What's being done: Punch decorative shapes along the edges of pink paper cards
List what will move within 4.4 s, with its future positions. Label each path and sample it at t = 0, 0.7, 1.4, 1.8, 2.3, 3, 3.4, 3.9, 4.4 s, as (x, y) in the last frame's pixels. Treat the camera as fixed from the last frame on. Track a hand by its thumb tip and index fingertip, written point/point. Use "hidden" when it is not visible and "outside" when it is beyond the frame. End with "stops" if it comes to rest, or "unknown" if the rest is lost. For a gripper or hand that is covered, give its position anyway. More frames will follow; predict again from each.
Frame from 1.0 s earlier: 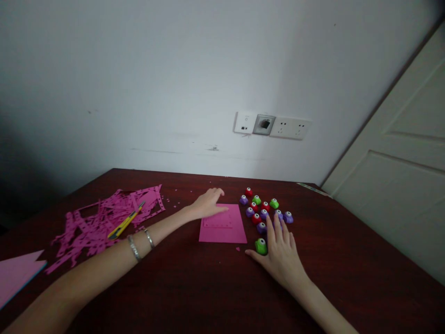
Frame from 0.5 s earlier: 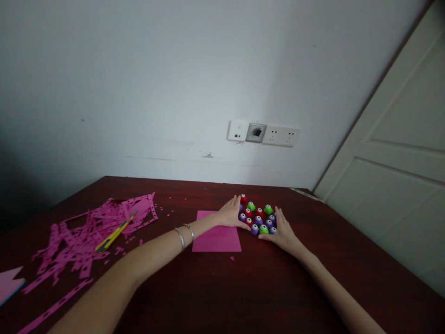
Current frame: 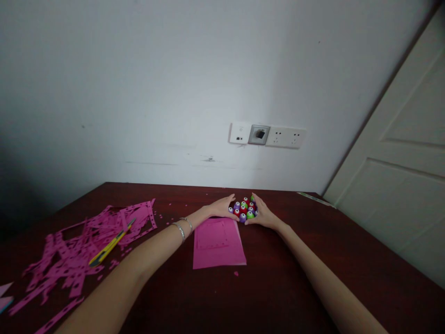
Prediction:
small pink card with punched edges: (212, 236) (212, 236) (212, 236) (212, 236) (203, 226) (129, 188) (137, 182) (154, 205) hidden
dark pink paper sheet: (219, 243) (219, 243) (219, 243) (219, 243) (207, 232) (136, 198) (148, 190) (168, 203) (181, 186)
bunch of colorful craft punches: (243, 210) (217, 193) (212, 204) stops
left hand: (239, 222)/(236, 194) (212, 200)/(213, 188) (203, 230)/(210, 220) (202, 236)/(198, 226) unknown
right hand: (246, 223)/(253, 194) (219, 206)/(226, 182) (215, 235)/(214, 223) (222, 229)/(225, 226) (213, 220)/(220, 216) (158, 190)/(161, 195) (166, 190)/(166, 189) (177, 203)/(178, 199) (190, 190)/(192, 190)

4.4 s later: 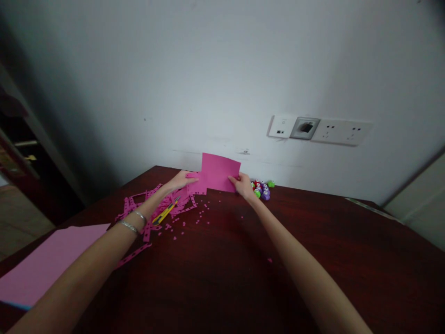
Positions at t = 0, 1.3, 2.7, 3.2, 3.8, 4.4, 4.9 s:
dark pink paper sheet: (220, 173) (284, 206) (263, 237) stops
light pink paper sheet: (49, 263) (49, 263) hidden hidden (131, 152) (262, 221) (258, 235)
right hand: (229, 177)/(229, 177) (292, 212)/(291, 208) (284, 224)/(291, 236) (284, 226)/(290, 236) (284, 224)/(289, 232) (286, 220)/(281, 232) (279, 237)/(287, 238)

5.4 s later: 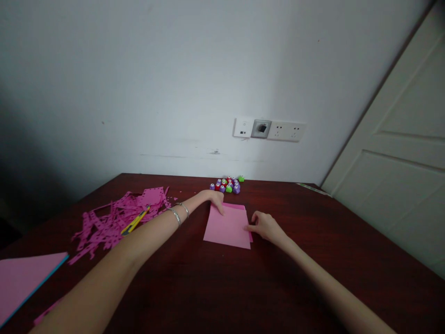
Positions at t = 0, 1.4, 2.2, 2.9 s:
light pink paper sheet: (228, 225) (231, 205) (233, 206) (232, 227)
left hand: (222, 216)/(217, 206) (226, 205)/(225, 201) (218, 205)/(222, 202) (219, 223)/(218, 209)
right hand: (245, 227)/(254, 224) (243, 213)/(247, 206) (245, 213)/(246, 209) (246, 230)/(242, 222)

